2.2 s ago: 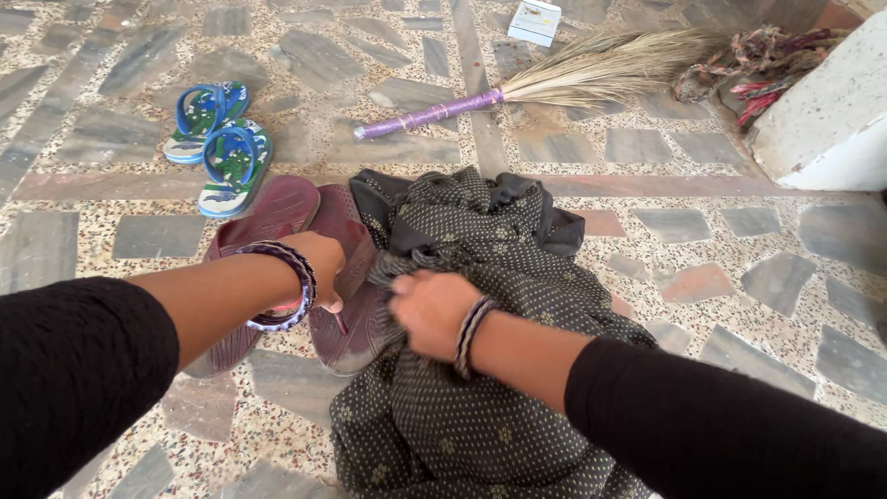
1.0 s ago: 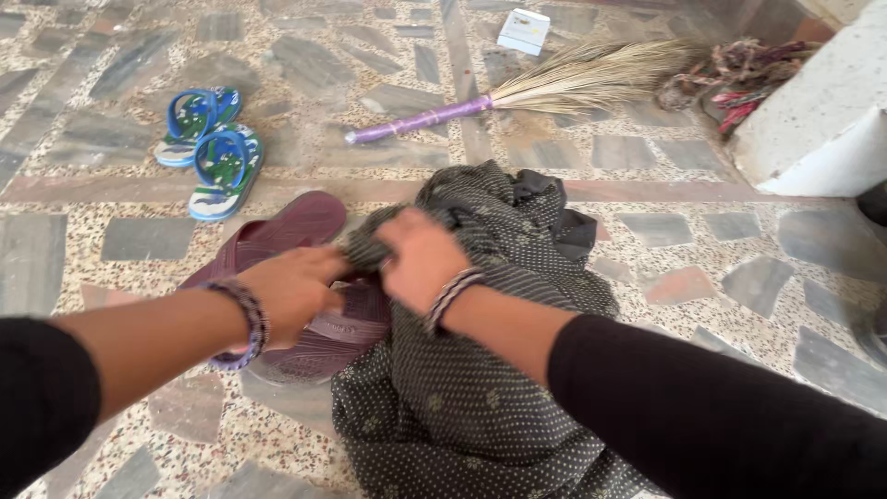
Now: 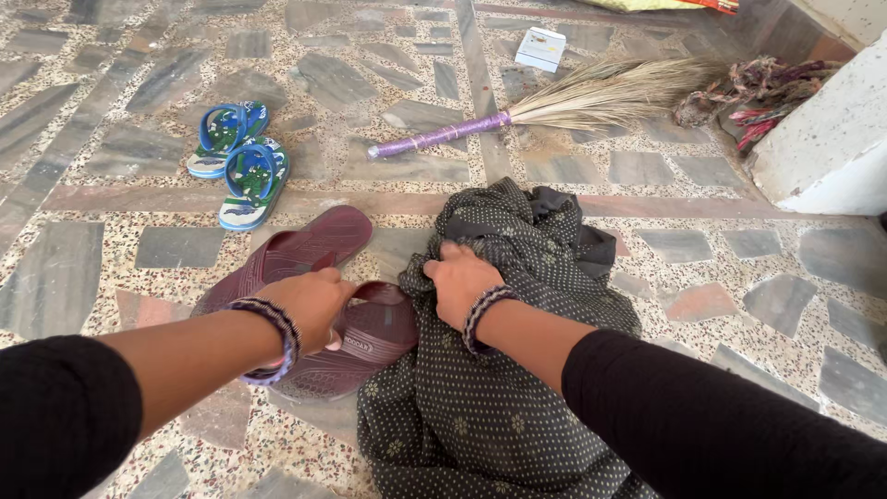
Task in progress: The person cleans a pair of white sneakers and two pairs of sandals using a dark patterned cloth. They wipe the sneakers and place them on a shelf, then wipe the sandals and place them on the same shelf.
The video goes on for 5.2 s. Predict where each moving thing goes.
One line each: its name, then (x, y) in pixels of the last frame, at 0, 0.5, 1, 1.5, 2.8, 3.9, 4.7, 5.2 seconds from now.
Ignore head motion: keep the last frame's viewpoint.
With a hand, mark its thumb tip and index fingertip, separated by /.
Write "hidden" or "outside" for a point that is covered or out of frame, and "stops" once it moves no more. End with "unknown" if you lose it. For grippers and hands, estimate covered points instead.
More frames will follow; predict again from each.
dark dotted cloth: (496, 340) (492, 341) (498, 343) (504, 342) (506, 340) (501, 346) (491, 348) (459, 335)
maroon sandal: (349, 344) (347, 355) (352, 362) (359, 341) (343, 343) (322, 340) (324, 340) (300, 382)
left hand: (333, 348)/(345, 299) (335, 343)/(345, 302) (365, 368)/(365, 330) (379, 364)/(368, 330) (363, 356)/(358, 332) (355, 308)/(353, 302) (361, 316)/(342, 307) (293, 283)/(284, 266)
right hand: (449, 294)/(433, 274) (408, 309)/(403, 283) (403, 336)/(393, 324) (442, 315)/(440, 308) (410, 362)/(402, 347) (395, 358)/(382, 326) (437, 331)/(432, 323) (334, 292)/(316, 272)

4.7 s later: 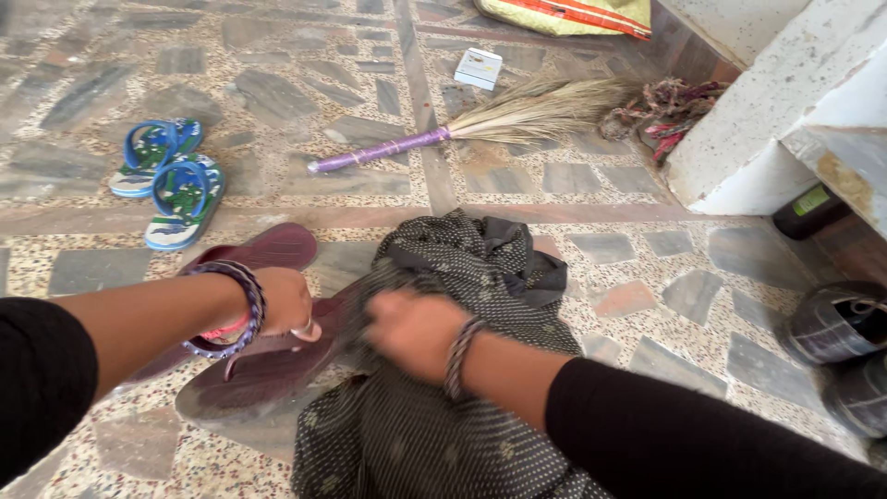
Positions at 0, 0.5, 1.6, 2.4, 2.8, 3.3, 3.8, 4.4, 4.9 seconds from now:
dark dotted cloth: (443, 358) (412, 347) (440, 360) (443, 348) (455, 345) (465, 353) (449, 353) (454, 352) (447, 349)
maroon sandal: (270, 363) (245, 409) (245, 409) (245, 409) (245, 409) (210, 367) (181, 330) stops
maroon sandal: (222, 284) (220, 286) (284, 318) (267, 313) (262, 316) (309, 344) (273, 370) (266, 384) (257, 383)
left hand: (312, 335)/(292, 327) (238, 307)/(227, 289) (319, 355)/(306, 345) (293, 346)/(289, 342) (283, 353)/(281, 352) (245, 358)/(234, 346) (283, 387)/(277, 343) (248, 381)/(271, 363) (310, 361)/(280, 353)
right hand: (390, 346)/(385, 337) (281, 313)/(262, 294) (384, 278)/(379, 256) (358, 336)/(363, 329) (345, 343)/(351, 335) (393, 304)/(380, 281) (339, 360)/(339, 343) (345, 340)/(338, 325) (346, 362)/(338, 354)

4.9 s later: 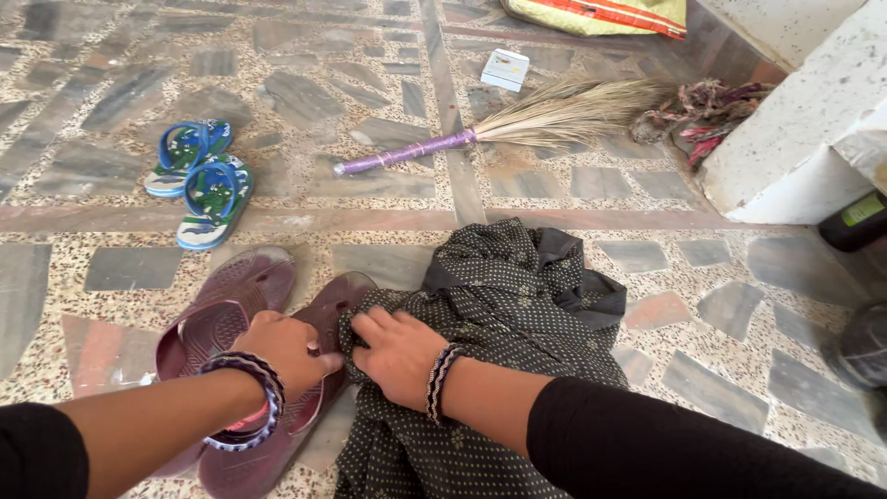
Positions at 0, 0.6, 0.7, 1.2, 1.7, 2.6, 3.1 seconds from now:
maroon sandal: (291, 388) (308, 378) (302, 381) (295, 390) (296, 399) (307, 383) (307, 389)
left hand: (339, 364)/(310, 355) (334, 369)/(320, 353) (330, 379)/(314, 363) (326, 390)/(320, 369) (328, 391)/(312, 366) (363, 322)/(340, 300) (366, 321)/(358, 306)
right hand: (376, 367)/(367, 358) (404, 303)/(400, 295) (398, 303)/(389, 291) (365, 313)/(356, 302) (388, 338)/(374, 323) (429, 295)/(428, 269) (414, 311)/(430, 279)

